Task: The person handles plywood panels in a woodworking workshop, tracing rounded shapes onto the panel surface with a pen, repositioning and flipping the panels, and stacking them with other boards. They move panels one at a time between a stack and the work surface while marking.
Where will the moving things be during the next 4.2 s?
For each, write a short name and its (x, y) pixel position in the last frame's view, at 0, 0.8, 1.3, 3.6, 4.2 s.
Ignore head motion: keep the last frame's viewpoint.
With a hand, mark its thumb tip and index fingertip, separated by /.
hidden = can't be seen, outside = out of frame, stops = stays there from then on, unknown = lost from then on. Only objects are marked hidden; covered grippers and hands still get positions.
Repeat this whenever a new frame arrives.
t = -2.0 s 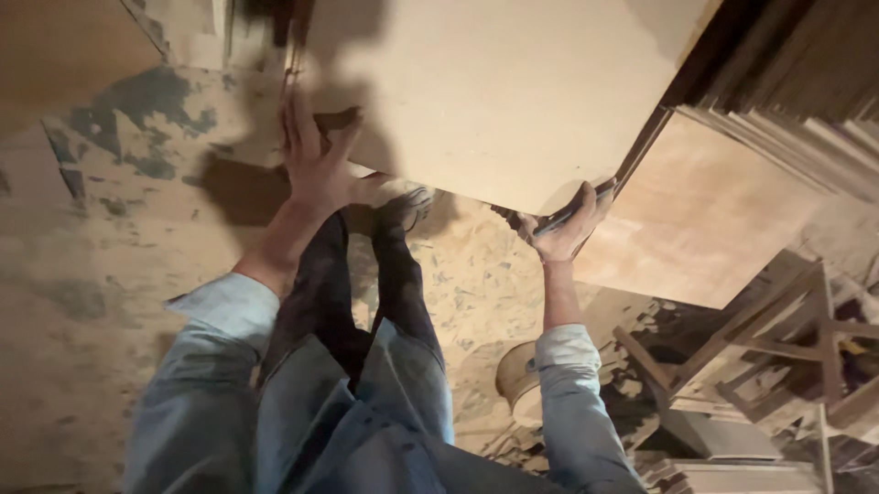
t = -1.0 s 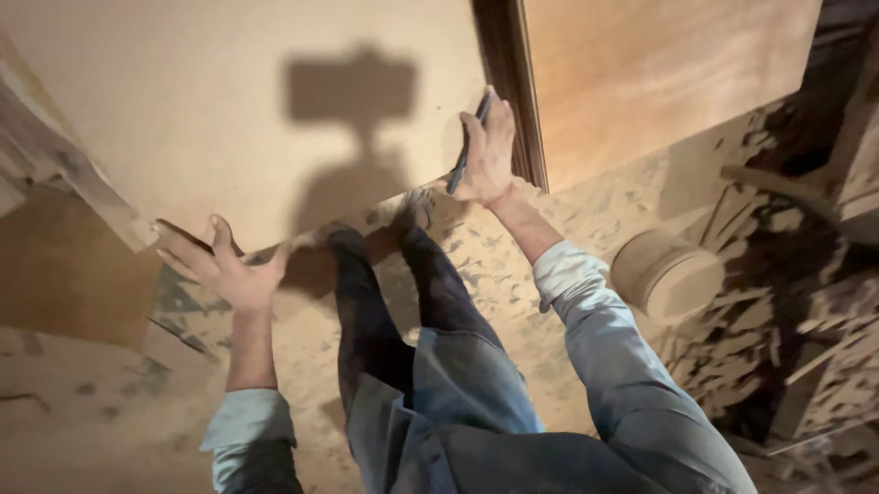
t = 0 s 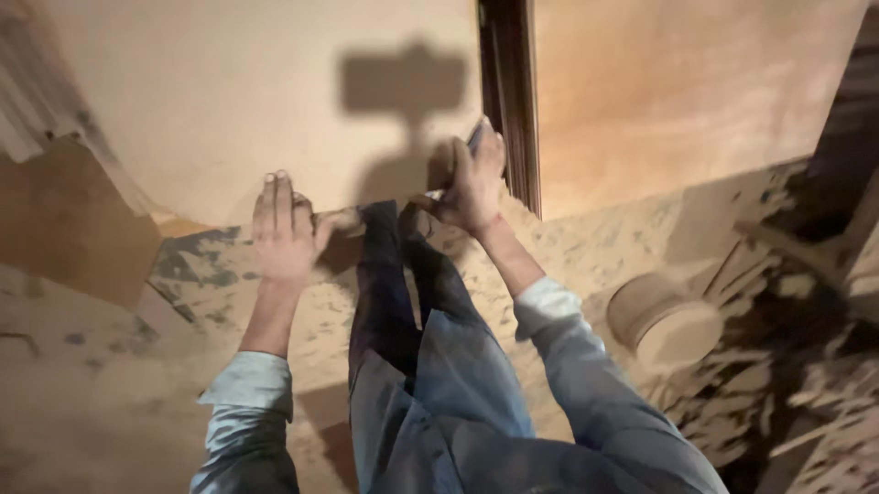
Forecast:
pale rounded wooden template: (275, 82) (110, 67) (54, 111) outside (307, 38)
black pen: (474, 140) (219, 222) (233, 227) hidden (509, 176)
left hand: (336, 208)/(298, 194) (251, 167)/(234, 127) (259, 222)/(211, 189) (363, 174)/(290, 106) (365, 186)/(286, 117)
right hand: (415, 199)/(460, 140) (197, 219)/(175, 208) (248, 241)/(234, 233) outside (499, 157)/(495, 151)

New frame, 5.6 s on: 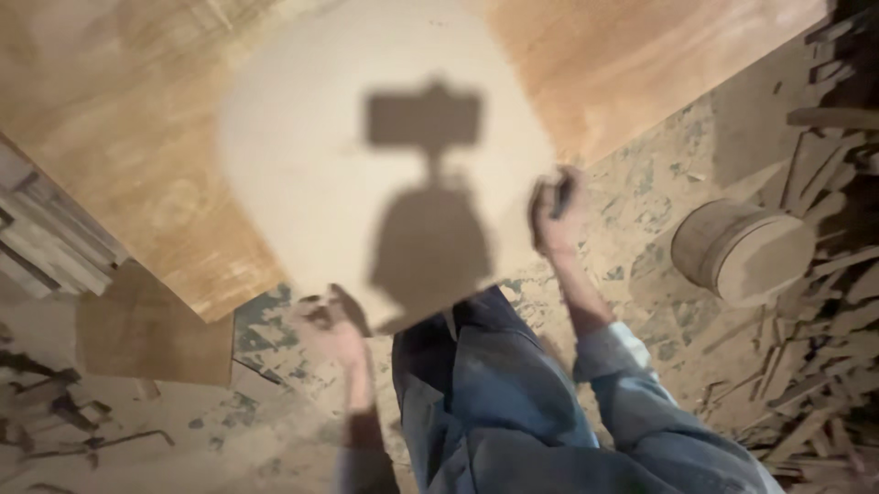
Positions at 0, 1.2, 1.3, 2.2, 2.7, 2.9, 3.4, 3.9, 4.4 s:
pale rounded wooden template: (385, 144) (572, 110) (572, 110) (572, 110) (572, 110) (572, 110) (572, 110) (587, 102) (508, 141)
black pen: (562, 195) (474, 181) (470, 197) (66, 439) (295, 349) (384, 300) (469, 276) (555, 251) (642, 226)
yellowish plywood panel: (158, 151) (315, 160) (311, 165) (185, 387) (169, 342) stops
left hand: (335, 295)/(319, 297) (326, 284)/(328, 276) (338, 307)/(338, 297) outside/(174, 482) (281, 406)/(291, 403) (305, 368)/(310, 363) (420, 237)/(414, 228) (494, 220)/(494, 218) (441, 287)/(435, 273)
right hand: (549, 183)/(561, 170) (448, 164)/(444, 165) (443, 187)/(443, 188) (32, 459)/(46, 434) (274, 357)/(279, 335) (357, 307)/(372, 292) (566, 227)/(563, 231) (688, 173)/(681, 182) (639, 200)/(631, 190)

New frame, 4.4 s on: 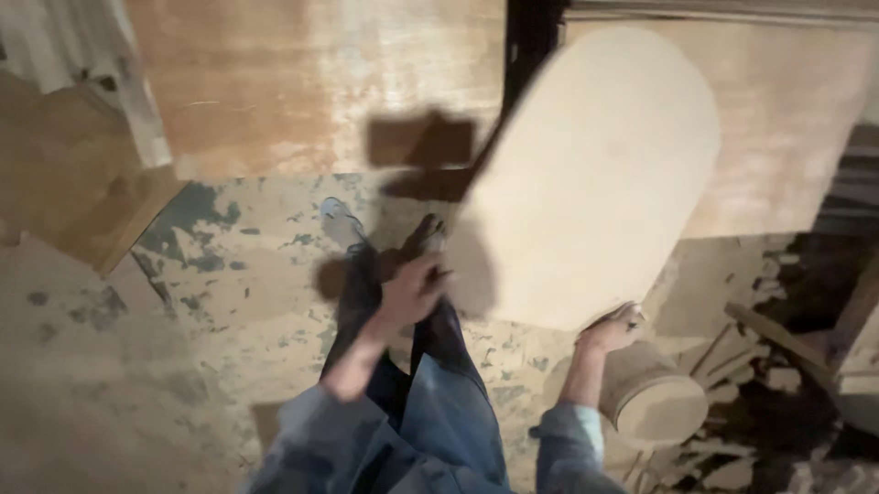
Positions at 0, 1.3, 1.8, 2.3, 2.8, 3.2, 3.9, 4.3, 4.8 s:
pale rounded wooden template: (584, 185) (324, 46) (325, 94) (327, 98) (353, 70) (351, 45) (346, 30) (358, 101) (327, 124)
black pen: (630, 324) (511, 170) (506, 168) (507, 178) (516, 169) (524, 171) (521, 171) (505, 179) (509, 179)
left hand: (449, 279)/(449, 266) (295, 197)/(219, 157) (308, 213)/(234, 156) (307, 212)/(236, 156) (316, 197)/(235, 141) (310, 202)/(248, 151) (313, 201)/(250, 148) (322, 207)/(244, 145) (302, 212)/(230, 153)
right hand: (642, 300)/(634, 290) (486, 158)/(520, 130) (455, 193)/(497, 139) (456, 197)/(499, 150) (465, 189)/(511, 136) (476, 187)/(516, 137) (471, 187)/(513, 136) (444, 195)/(507, 144) (441, 197)/(497, 152)

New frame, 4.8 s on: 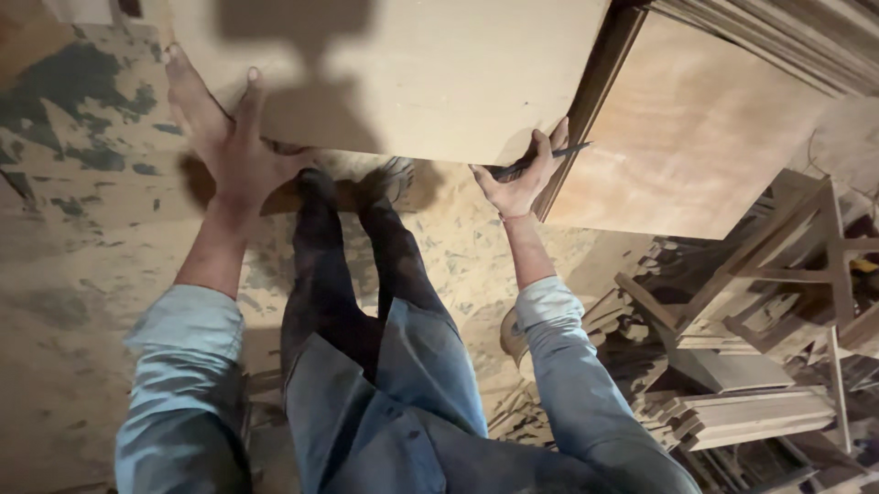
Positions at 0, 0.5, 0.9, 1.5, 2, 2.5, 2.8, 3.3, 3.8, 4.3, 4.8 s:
pale rounded wooden template: (391, 55) (374, 32) outside outside (385, 21) outside outside outside outside outside outside
black pen: (545, 158) (535, 161) (532, 157) (532, 151) (534, 156) (584, 126) (366, 129) (274, 139) (298, 188) outside hidden
left hand: (325, 148)/(258, 58) (303, 152)/(249, 83) (295, 145)/(251, 70) (341, 148)/(313, 107) (390, 153)/(349, 118) (352, 158)/(311, 61) (435, 77)/(361, 27) (457, 50)/outside (444, 35)/outside (424, 71)/(410, 13) (411, 87)/(402, 22)
right hand: (470, 158)/(540, 127) (469, 165)/(525, 137) (464, 161)/(523, 136) (456, 167)/(524, 131) (474, 171)/(531, 130) (675, 168)/(545, 87) (325, 159)/(298, 103) (240, 116)/(239, 110) (283, 174)/(283, 166) outside unknown

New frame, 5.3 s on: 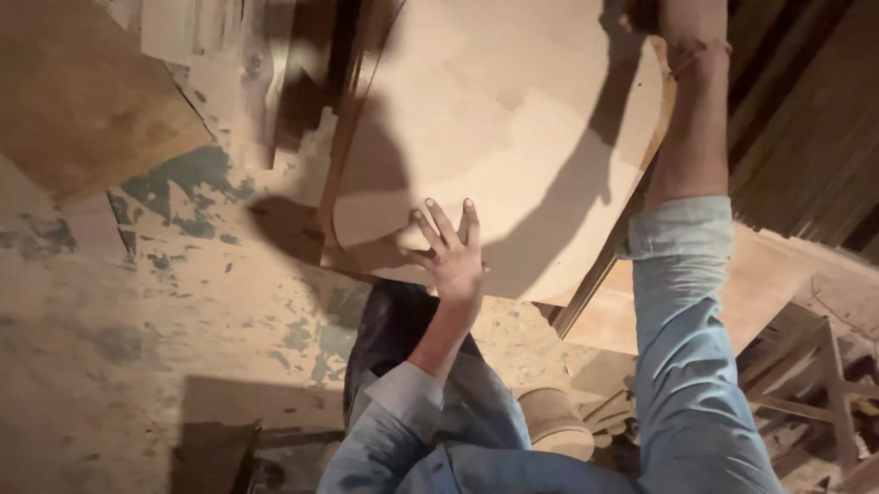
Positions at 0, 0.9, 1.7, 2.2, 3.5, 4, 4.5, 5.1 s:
pale rounded wooden template: (501, 130) (502, 156) (507, 172) (502, 181) (509, 179) (508, 185) (489, 199) (483, 199)
black pen: hidden (637, 244) (540, 316) (513, 318) (534, 321) (448, 323) (579, 283) (592, 258)
left hand: (480, 257)/(469, 202) (478, 260)/(455, 190) (468, 257)/(442, 185) (462, 255)/(437, 183) (468, 257)/(431, 174) (472, 261)/(436, 176) (447, 261)/(424, 206) (313, 227)/(321, 199)
right hand: outside/(640, 11) (622, 226)/(617, 227) (541, 303)/(538, 296) (507, 309)/(512, 303) (534, 310)/(535, 301) (448, 313)/(454, 305) (579, 267)/(596, 253) (584, 249)/(608, 231)

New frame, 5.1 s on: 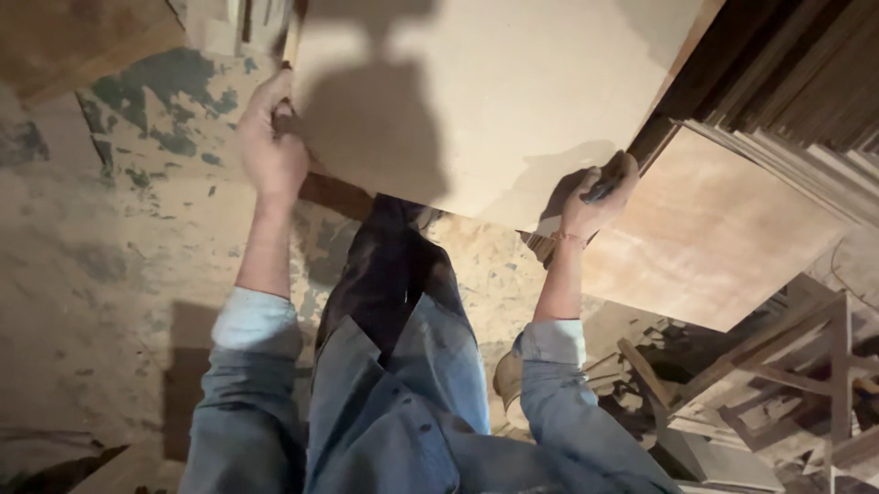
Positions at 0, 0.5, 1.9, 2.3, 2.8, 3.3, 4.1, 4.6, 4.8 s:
pale rounded wooden template: (481, 89) (464, 126) (644, 275) (644, 275) (644, 275) (644, 275) (644, 275) (644, 275) (630, 303)
black pen: (604, 187) (562, 233) (584, 264) (540, 245) (443, 235) (39, 20) (449, 263) (448, 324) (450, 344)
reddish plywood panel: (698, 30) (698, 30) (438, 98) (453, 79) (292, 132) outside (69, 25) stops
left hand: (280, 116)/(289, 80) (282, 170)/(274, 165) (375, 174)/(374, 175) (336, 192)/(338, 188) (243, 296)/(255, 288) outside (331, 236)/(325, 225) (497, 279)/(491, 264) (522, 271)/(508, 269)
right hand: (597, 176)/(627, 154) (551, 221)/(583, 214) (589, 248)/(608, 241) (539, 226)/(546, 222) (425, 208)/(426, 212) outside/(22, 0) (425, 240)/(441, 239) (446, 310)/(448, 308) (458, 334)/(460, 326)

